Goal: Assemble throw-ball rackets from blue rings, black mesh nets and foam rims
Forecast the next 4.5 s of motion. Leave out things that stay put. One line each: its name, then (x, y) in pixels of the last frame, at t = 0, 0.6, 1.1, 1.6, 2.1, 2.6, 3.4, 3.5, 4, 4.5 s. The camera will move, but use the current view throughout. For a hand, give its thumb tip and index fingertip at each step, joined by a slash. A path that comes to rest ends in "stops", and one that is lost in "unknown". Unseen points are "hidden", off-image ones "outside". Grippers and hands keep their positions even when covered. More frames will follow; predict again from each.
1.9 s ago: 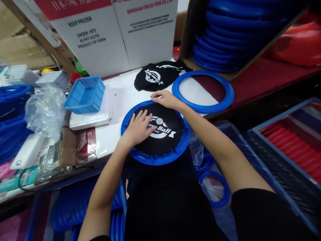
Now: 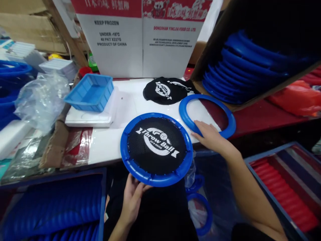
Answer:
blue ring with black mesh net: (156, 149) (154, 141) (151, 149) (154, 147) (152, 144) (151, 152) (152, 148) (152, 148) (152, 144) (151, 143)
smooth blue rim ring: (207, 116) (218, 94) (147, 148) (160, 135) (166, 128) (158, 135) (154, 139) (154, 140) (150, 143) (149, 144)
left hand: (140, 182)/(137, 169) (147, 168)/(137, 148) (159, 168)/(145, 146) (166, 163)/(151, 145) (153, 161)/(143, 147) (152, 163)/(143, 148) (151, 163)/(141, 144) (151, 164)/(141, 144) (150, 164)/(139, 144) (141, 163)/(139, 156)
right hand: (191, 132)/(191, 123) (221, 133)/(228, 114) (168, 162)/(156, 145) (179, 147)/(160, 132) (208, 146)/(196, 132) (198, 161)/(186, 149) (194, 165)/(182, 152) (195, 166)/(181, 151) (193, 166)/(180, 155) (181, 173)/(159, 175)

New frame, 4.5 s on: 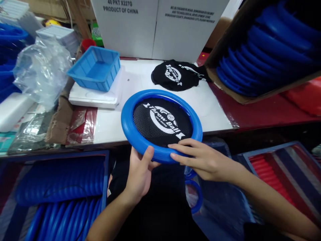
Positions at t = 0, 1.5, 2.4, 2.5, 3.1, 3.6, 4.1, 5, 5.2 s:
blue ring with black mesh net: (161, 125) (157, 122) (158, 143) (160, 144) (168, 165) (168, 162) (177, 166) (167, 166) (163, 164)
smooth blue rim ring: (161, 125) (157, 122) (158, 143) (160, 144) (168, 164) (169, 161) (177, 164) (167, 166) (163, 164)
left hand: (151, 143)/(147, 138) (148, 149)/(140, 141) (128, 152)/(126, 136) (133, 150)/(130, 136) (151, 173)/(155, 156) (151, 169)/(156, 150) (161, 173)/(167, 152) (154, 174)/(161, 159) (133, 164)/(141, 150)
right hand: (189, 157)/(168, 156) (185, 138)/(184, 139) (188, 148)/(184, 144) (187, 151)/(184, 145) (185, 171)/(179, 156) (183, 172)/(178, 154) (192, 173)/(185, 159) (181, 178)/(175, 158) (186, 169)/(181, 145)

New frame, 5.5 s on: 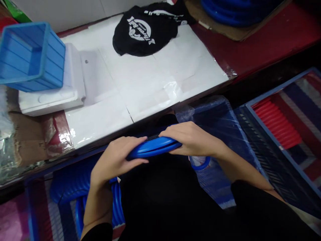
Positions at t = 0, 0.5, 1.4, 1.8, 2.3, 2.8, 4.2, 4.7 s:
blue ring with black mesh net: (151, 149) (159, 149) (137, 147) (156, 151) (161, 153) (160, 154) (159, 142) (164, 152)
smooth blue rim ring: (151, 148) (159, 148) (137, 147) (156, 151) (161, 153) (160, 154) (159, 142) (164, 152)
left hand: (145, 160)/(146, 139) (143, 164)/(142, 142) (98, 166)/(99, 145) (144, 164)/(144, 144) (140, 168)/(141, 146) (143, 171)/(143, 152) (142, 153)/(140, 129) (164, 163)/(163, 146)
right hand: (166, 146)/(159, 138) (178, 145)/(172, 135) (173, 140)/(169, 129) (173, 154)/(165, 137) (183, 160)/(174, 141) (182, 157)/(174, 144) (182, 132)/(173, 122) (176, 162)/(170, 142)

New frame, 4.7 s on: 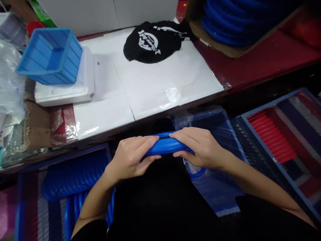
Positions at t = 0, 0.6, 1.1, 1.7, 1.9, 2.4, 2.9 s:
blue ring with black mesh net: (161, 146) (163, 131) (170, 160) (169, 144) (166, 142) (149, 148) (147, 147)
smooth blue rim ring: (161, 146) (163, 131) (170, 160) (169, 144) (166, 142) (149, 148) (147, 147)
left hand: (160, 156)/(161, 140) (141, 135)/(135, 119) (163, 193)/(163, 150) (158, 156)/(158, 139) (157, 150)/(154, 137) (113, 170)/(114, 150) (134, 154)/(127, 145)
right hand: (172, 155)/(168, 138) (191, 130)/(185, 119) (188, 174)/(178, 146) (184, 152)/(178, 133) (181, 145)/(178, 130) (181, 144)/(174, 125) (164, 146)/(160, 132)

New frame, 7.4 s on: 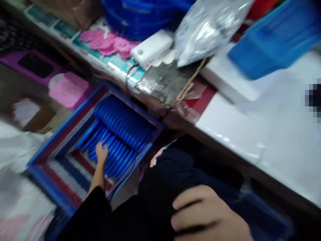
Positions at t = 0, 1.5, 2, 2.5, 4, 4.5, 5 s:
blue ring with inner pegs: hidden (230, 208) outside outside (288, 117) outside outside
left hand: (108, 140)/(105, 141) (224, 160)/(220, 156) (251, 233)/(257, 240) outside (263, 122)/(249, 121) outside/(288, 155) (293, 153)/(265, 147)
right hand: (184, 240)/outside (226, 203)/(222, 202) unknown

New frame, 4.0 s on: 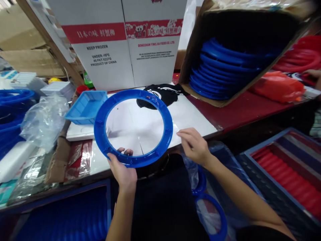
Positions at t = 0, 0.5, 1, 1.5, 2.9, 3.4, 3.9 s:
blue ring with inner pegs: (133, 128) (130, 129) (137, 132) (134, 133) (136, 135) (150, 137) (150, 141)
left hand: (109, 150)/(114, 148) (112, 164)/(116, 162) (116, 160)/(121, 160) (113, 156)/(119, 156) (169, 153)/(171, 144) (172, 152)/(176, 142) (150, 117)/(152, 111)
right hand: (182, 138)/(174, 134) (154, 140)/(150, 137) (196, 98)/(176, 89) (177, 126)/(175, 120) (179, 120)/(169, 114) (190, 134)/(182, 126) (175, 135)/(173, 129)

